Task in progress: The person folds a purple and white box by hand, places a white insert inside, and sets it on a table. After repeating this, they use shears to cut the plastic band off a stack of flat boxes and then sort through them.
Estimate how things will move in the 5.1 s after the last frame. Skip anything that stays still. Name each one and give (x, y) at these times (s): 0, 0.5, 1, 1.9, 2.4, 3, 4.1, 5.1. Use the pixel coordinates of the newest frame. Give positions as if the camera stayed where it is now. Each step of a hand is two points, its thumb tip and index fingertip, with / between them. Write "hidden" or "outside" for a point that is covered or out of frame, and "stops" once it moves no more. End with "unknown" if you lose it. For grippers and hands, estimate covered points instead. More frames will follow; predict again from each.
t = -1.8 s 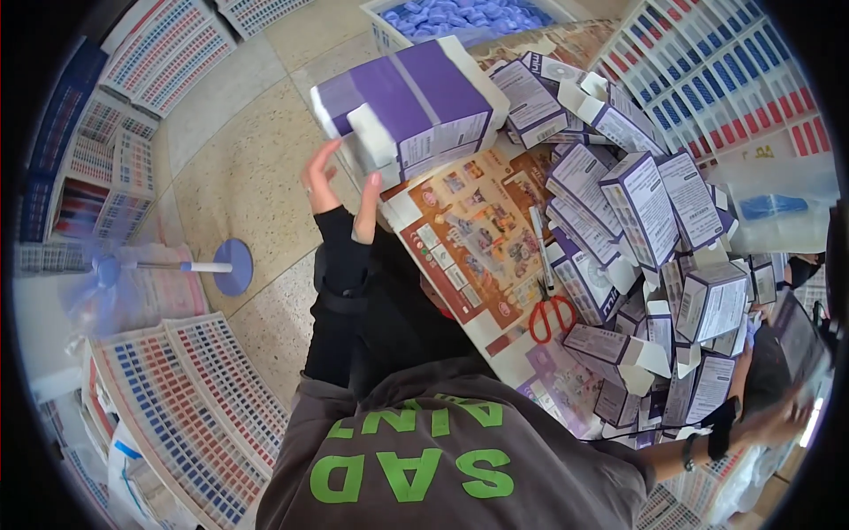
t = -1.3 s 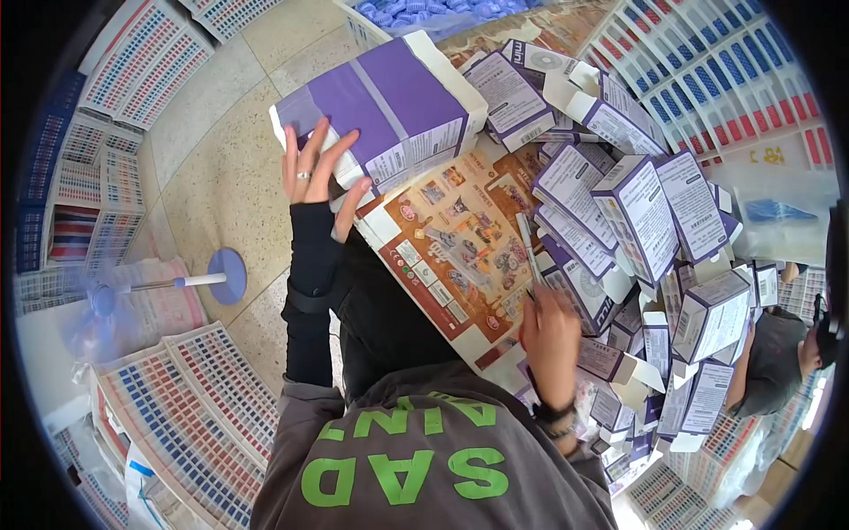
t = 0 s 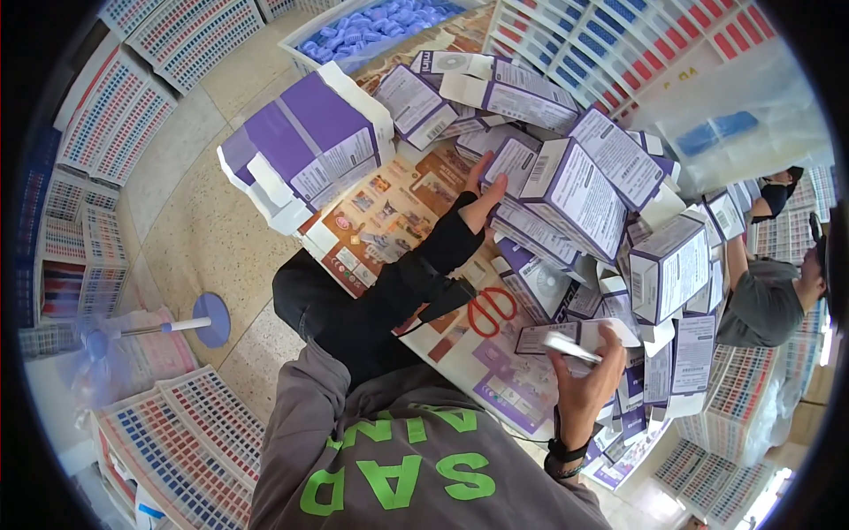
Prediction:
white pen-like tool: (570, 347) hidden hidden (638, 484) (658, 465) (683, 439) (683, 423) hidden
purple and white box: (564, 338) (704, 371) (755, 262) (607, 442) (628, 416) hidden hidden hidden
purple and white box: (577, 196) (588, 199) (564, 226) (675, 299) stops
purple and white box: (520, 172) (524, 186) (496, 194) (601, 310) (603, 312) (596, 312) stops
left hand: (502, 176)/(494, 159) (510, 204)/(485, 174) (487, 239)/(449, 193) (598, 381)/(619, 352) (596, 367)/(629, 352) (588, 365)/(614, 341) (592, 353)/(608, 336) (558, 348)/(582, 312)
right hand: (559, 355)/(603, 328) (738, 426)/(733, 417) (788, 271)/(781, 264) (606, 474)/(629, 470) (649, 419)/(670, 407) (663, 426)/(674, 419) (658, 411)/(677, 407) (763, 306)/(768, 296)

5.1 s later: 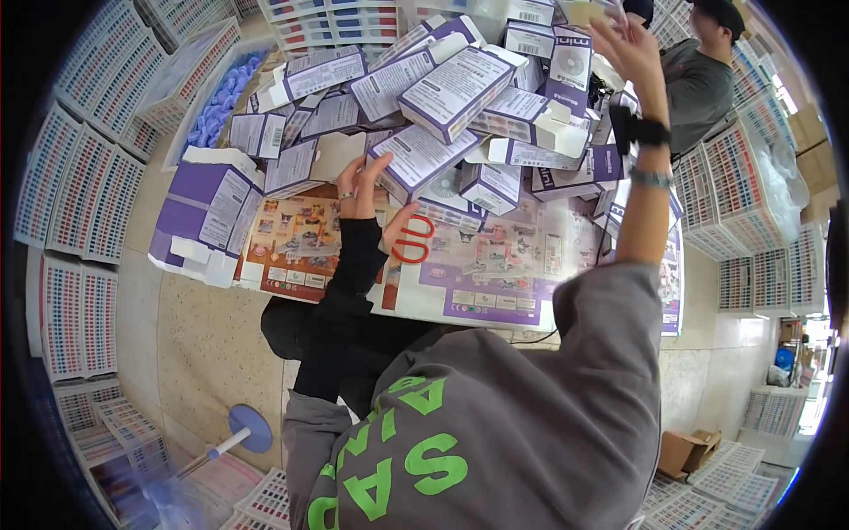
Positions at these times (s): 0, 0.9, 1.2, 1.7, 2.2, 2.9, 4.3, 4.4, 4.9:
white pen-like tool: hidden (634, 34) (619, 76) (575, 170) (483, 170) (466, 221) (708, 251) (695, 247) (555, 142)
purple and white box: (458, 90) (529, 29) (514, 48) (476, 110) (476, 110) hidden hidden hidden hidden
purple and white box: (422, 156) (540, 76) (540, 79) (527, 94) (527, 94) hidden hidden hidden hidden
purple and white box: (448, 201) (448, 201) (448, 201) (448, 201) (490, 206) (473, 221) hidden hidden hidden
purple and white box: hidden (388, 148) (388, 148) (388, 148) (388, 148) (349, 180) hidden hidden hidden
left hand: (411, 202)/(382, 153) (531, 120)/(538, 76) (517, 105)/(530, 77) (409, 184)/(412, 161) (454, 229)/(446, 187) (321, 193)/(332, 174) (598, 72)/(596, 42) (573, 71)/(575, 43) (305, 175)/(301, 147)
right hand: (594, 23)/(601, 17) (617, 56)/(637, 55) (588, 33)/(611, 31) (563, 201)/(575, 177) (515, 179)/(497, 147) (466, 268)/(479, 222) (658, 228)/(675, 220) (639, 227)/(659, 220) (511, 160)/(536, 138)

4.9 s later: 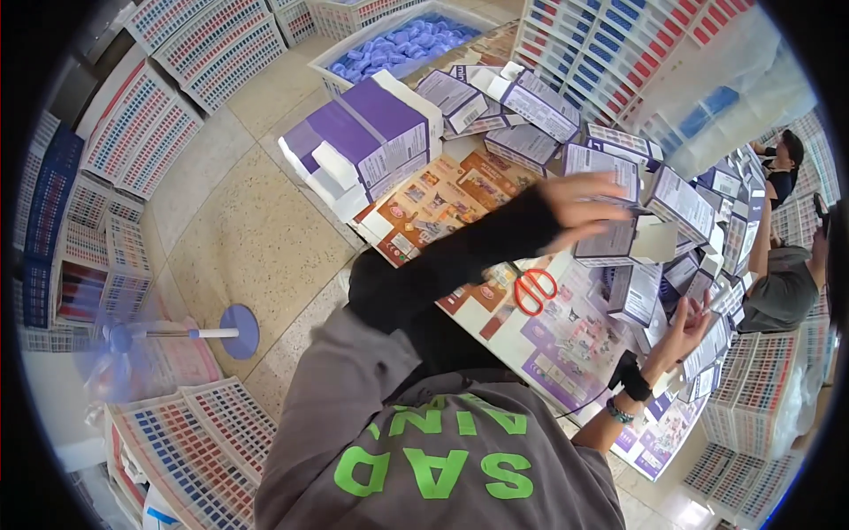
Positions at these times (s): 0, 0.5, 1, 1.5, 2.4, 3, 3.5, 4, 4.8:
stack of flat purple boxes: (361, 142) (361, 142) (360, 140) (372, 146) (375, 175) (379, 169) stops
red-handled shears: (529, 285) (529, 285) (529, 285) (528, 293) (401, 134) (396, 140) (381, 137) (363, 133) (421, 101)
white pen-like tool: (710, 302) (458, 145) (524, 203) (543, 225) stops
clear plastic band: (358, 121) (358, 121) (358, 121) (359, 125) (362, 134) (364, 146) (359, 141) (351, 139) (362, 197)
left hand: (594, 223)/(620, 210) (296, 154)/(281, 127) (340, 127)/(343, 105) (359, 113)/(346, 98) (338, 152)/(319, 151) (365, 157)/(323, 119) (351, 161)/(312, 122) (340, 162)/(306, 117) (335, 136)/(309, 105)
right hand: (685, 298)/(703, 293) (466, 174)/(467, 166) (544, 229)/(545, 210) (517, 274)/(516, 249) (342, 125)/(368, 124) (357, 144)/(363, 118) (350, 149)/(359, 118) (333, 146)/(352, 116) (432, 117)/(436, 90)

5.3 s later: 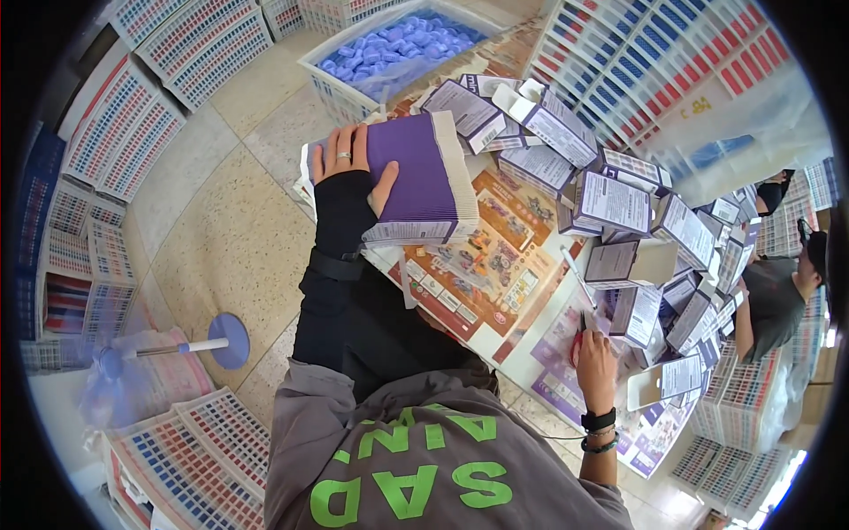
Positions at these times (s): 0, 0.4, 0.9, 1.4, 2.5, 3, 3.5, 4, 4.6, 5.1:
stack of flat purple boxes: (394, 179) (392, 187) (392, 235) (397, 238) (392, 239) (384, 228) (395, 214) (384, 223) (378, 233) (400, 267)
red-handled shears: (581, 341) (578, 377) stops
small batch of flat purple boxes: hidden hidden hidden hidden hidden hidden hidden (421, 167) (410, 184) (423, 229)
left hand: (394, 165)/(366, 126) (387, 175)/(354, 134) (354, 302)/(315, 292) (330, 312)/(317, 294) (329, 282)/(302, 257) (311, 239)/(285, 231) (348, 224)/(318, 196) (305, 264)/(274, 242) (321, 231)/(288, 217) (339, 241)/(332, 215)
right hand: (581, 343)/(589, 335) (467, 175)/(462, 117) (394, 182)/(397, 147) (401, 185)/(402, 149) (398, 222)/(419, 175) (350, 189)/(357, 126) (327, 151)/(341, 108) (361, 157)/(353, 101) (369, 158)/(343, 87) (367, 183)/(352, 99)

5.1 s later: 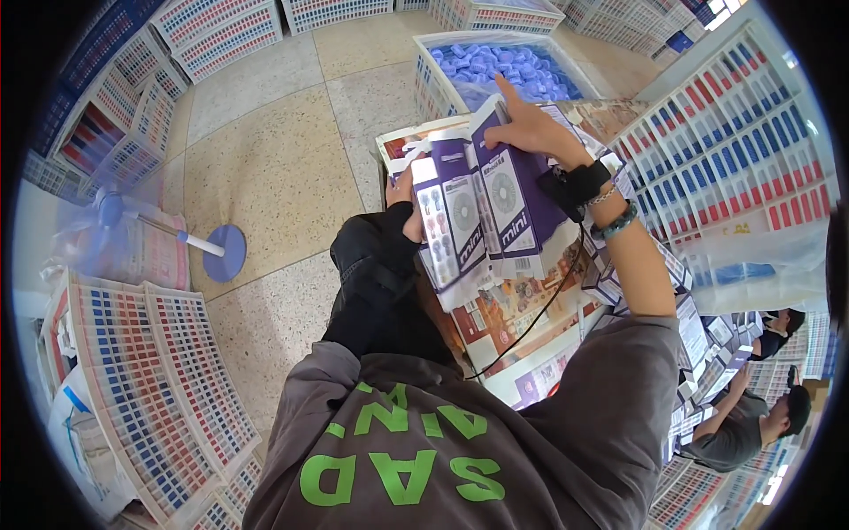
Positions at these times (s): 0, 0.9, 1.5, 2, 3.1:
small batch of flat purple boxes: (511, 199) (553, 206) (601, 273) (590, 337) (557, 327)
small batch of flat purple boxes: (451, 212) (471, 156) (512, 185) stops
left hand: (425, 180)/(424, 159) (466, 113)/(472, 91) (511, 140)/(521, 126) (516, 197)/(521, 202) (547, 337)/(519, 302)
right hand: (491, 140)/(504, 77) (547, 152)/(551, 96) (645, 236)/(657, 197) (632, 303)/(638, 258) (598, 338)/(602, 332)

